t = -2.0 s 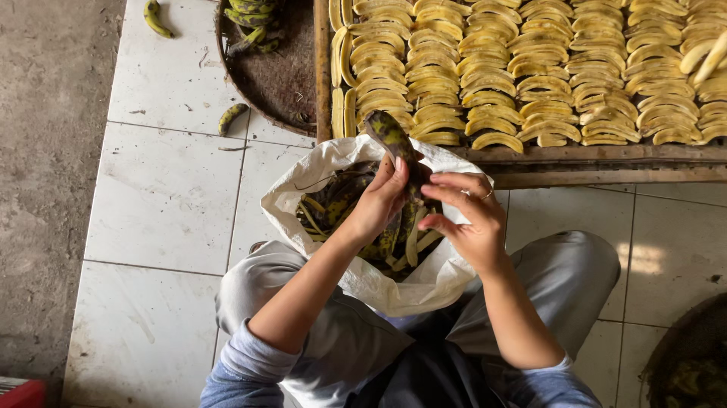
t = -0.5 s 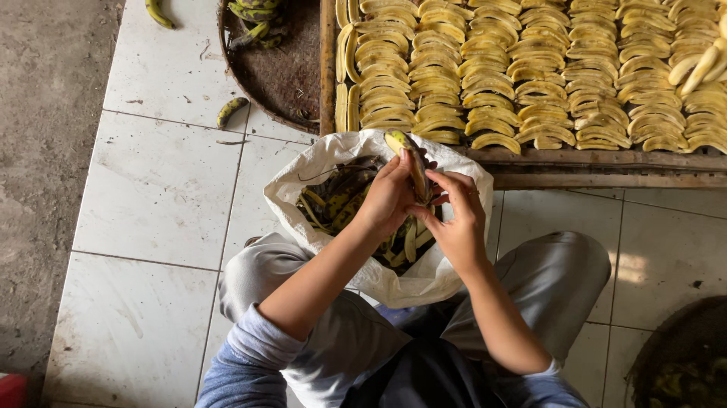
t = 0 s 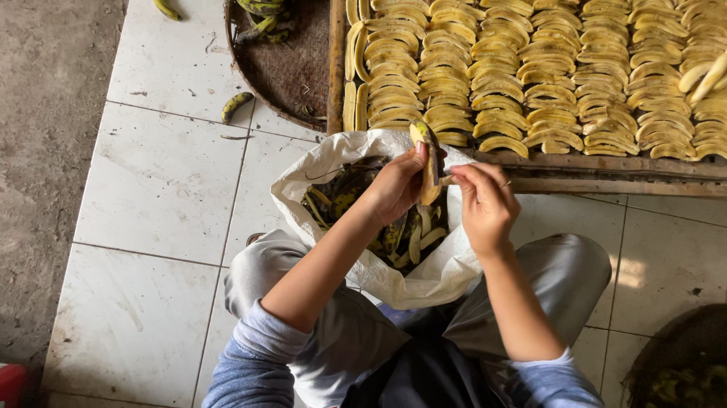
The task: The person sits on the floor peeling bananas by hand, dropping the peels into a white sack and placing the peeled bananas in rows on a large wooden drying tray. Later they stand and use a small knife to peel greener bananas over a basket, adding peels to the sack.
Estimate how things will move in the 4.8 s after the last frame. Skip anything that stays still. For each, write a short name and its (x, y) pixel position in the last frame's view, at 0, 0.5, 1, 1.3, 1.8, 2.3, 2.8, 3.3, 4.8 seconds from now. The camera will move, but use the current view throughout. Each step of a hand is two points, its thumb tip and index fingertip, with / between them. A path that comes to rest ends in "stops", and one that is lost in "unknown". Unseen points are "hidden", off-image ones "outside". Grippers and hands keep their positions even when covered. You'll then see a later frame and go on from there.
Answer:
small dark-skinned banana: (428, 162) (434, 165) (420, 145) (418, 175) (422, 173) (429, 177) (447, 176) (440, 184) (430, 153)
left hand: (419, 147)/(439, 149) (444, 147)/(449, 151) (425, 152)/(421, 132) (413, 149)/(426, 155) (417, 145)/(437, 157) (437, 160)/(450, 159) (459, 191)/(461, 162) (454, 207)/(451, 172) (448, 156)/(451, 133)
right hand: (456, 172)/(459, 167) (454, 191)/(448, 183) (636, 170)/(618, 156) (420, 219)/(429, 194) (430, 210)/(435, 199) (488, 183)/(494, 181) (497, 184)/(493, 168) (468, 184)/(470, 175) (436, 213)/(433, 199)

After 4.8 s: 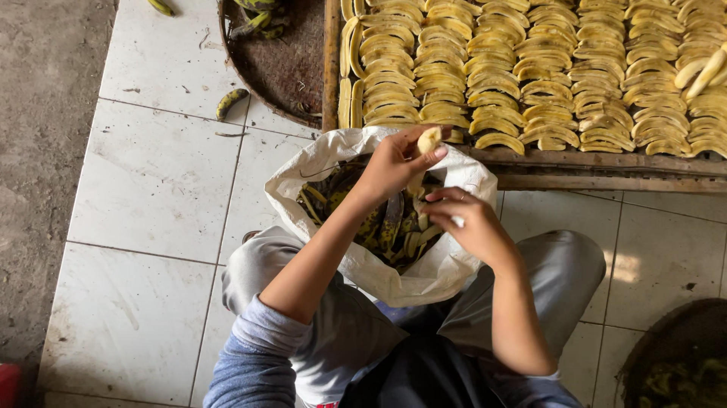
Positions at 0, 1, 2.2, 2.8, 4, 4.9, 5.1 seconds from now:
small mottled banana: hidden hidden (402, 176) (395, 158) (432, 175) (371, 140) (396, 139)
left hand: (444, 153)/(447, 130) (393, 234)/(404, 227) (399, 143)/(410, 150) (397, 135)/(410, 139) (435, 163)/(428, 161) (365, 110)/(381, 101) (414, 146)/(412, 121)
right hand: (433, 210)/(429, 197) outside (411, 202)/(411, 192) (439, 205)/(438, 179) (458, 172)/(462, 161) (484, 198)/(468, 198) (441, 204)/(437, 196)

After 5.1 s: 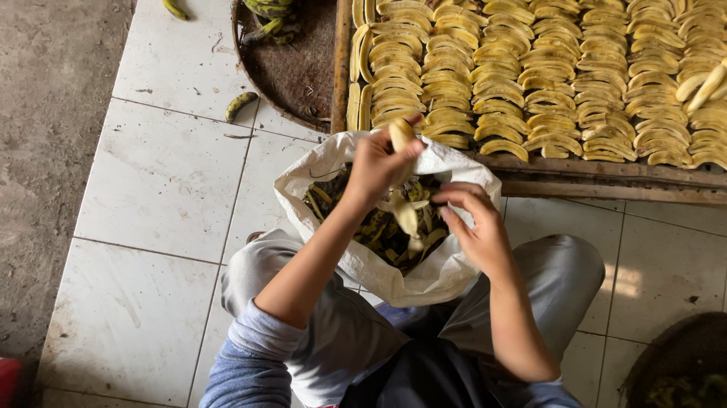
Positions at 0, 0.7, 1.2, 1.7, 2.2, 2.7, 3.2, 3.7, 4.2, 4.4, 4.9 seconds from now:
small mottled banana: (402, 143) (394, 140) (463, 197) hidden hidden hidden hidden hidden hidden hidden hidden
small spotted yellow banana: hidden hidden hidden hidden (446, 173) (442, 194) (421, 178) (417, 184) (409, 181) (373, 133) (452, 173)
left hand: (420, 150)/(419, 126) (409, 131)/(411, 110) (461, 188)/(455, 180) (421, 205)/(424, 189) (441, 188)/(432, 165) (443, 199)/(440, 170) (451, 186)/(445, 160) (428, 181)/(437, 142) (433, 187)/(442, 142) (405, 156)/(382, 102) (448, 193)/(450, 163)
right hand: (446, 208)/(441, 199) (459, 205)/(458, 202) (461, 206)/(463, 187) outside (495, 193)/(502, 173) (468, 177)/(463, 176) (456, 185)/(460, 182) (422, 194)/(431, 177) (491, 177)/(488, 175) (471, 197)/(471, 191) (447, 171)/(457, 151)

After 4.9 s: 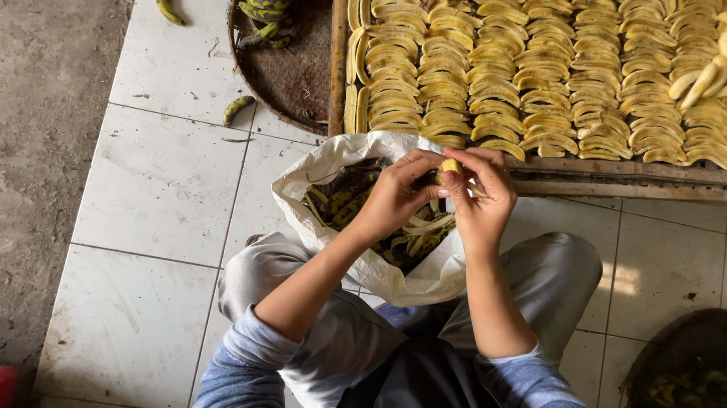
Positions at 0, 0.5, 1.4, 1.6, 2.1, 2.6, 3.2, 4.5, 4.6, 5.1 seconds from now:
small spotted yellow banana: (450, 173) (451, 175) (403, 166) (407, 157) (424, 170) (400, 147) (594, 187) hidden hidden hidden
left hand: (446, 193)/(447, 164) (445, 188)/(447, 161) (379, 130)/(398, 130) (391, 138)/(409, 142) (427, 152)/(441, 126) (416, 159)/(410, 131) (404, 235)/(414, 220) (427, 157)/(415, 163) (429, 165)/(416, 171) (415, 165)/(405, 183)
right hand: (444, 171)/(454, 151) (483, 160)/(474, 159) (413, 191)/(424, 170) (417, 192)/(419, 177) (464, 172)/(453, 164) (481, 200)/(473, 179) (611, 161)/(599, 160) (404, 230)/(426, 191) (403, 235)/(421, 202) (410, 219)/(414, 206)

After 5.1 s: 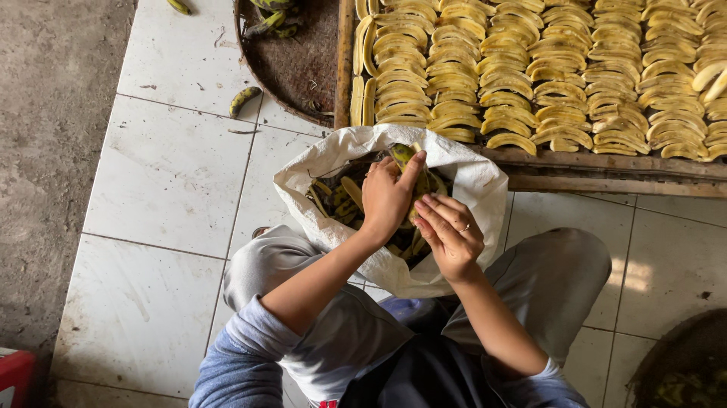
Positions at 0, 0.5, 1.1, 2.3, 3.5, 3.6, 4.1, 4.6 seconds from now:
small yellow-green banana: (416, 181) (415, 176) (426, 196) (453, 232) (439, 173) (440, 172) (423, 164) (442, 187)
left hand: (422, 159)/(412, 177) (429, 159)/(403, 178) (427, 168)/(428, 183) (463, 238)/(468, 231) (444, 169)/(448, 153) (440, 164)/(443, 156) (406, 139)/(425, 151) (448, 194)/(444, 171)
right hand: (416, 214)/(421, 202) (425, 212)/(429, 208) (425, 232)/(433, 217) (560, 201)/(560, 196) (460, 191)/(467, 172) (449, 187)/(465, 167) (436, 193)/(444, 184) (618, 163)/(623, 164)

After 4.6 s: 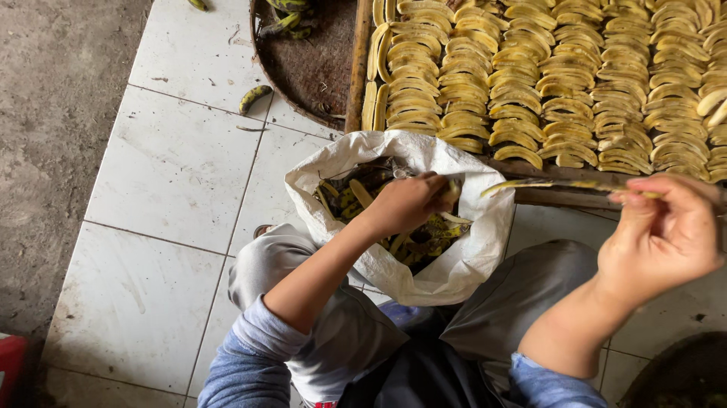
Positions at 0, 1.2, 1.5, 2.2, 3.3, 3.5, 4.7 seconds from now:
small yellow-green banana: (448, 195) (419, 163) (454, 165) (418, 152) hidden hidden hidden
left hand: (453, 202)/(450, 179) (436, 146)/(439, 151) (461, 167)/(465, 141) (434, 150)/(437, 136) (388, 190)/(400, 184) (385, 185)/(397, 177) (400, 186)/(392, 153)
right hand: (624, 181)/(630, 183) (437, 174)/(441, 160) (480, 173)/(472, 155) (485, 208)/(475, 198) (564, 165)/(559, 154) (474, 190)/(474, 181) (463, 180)/(459, 174)

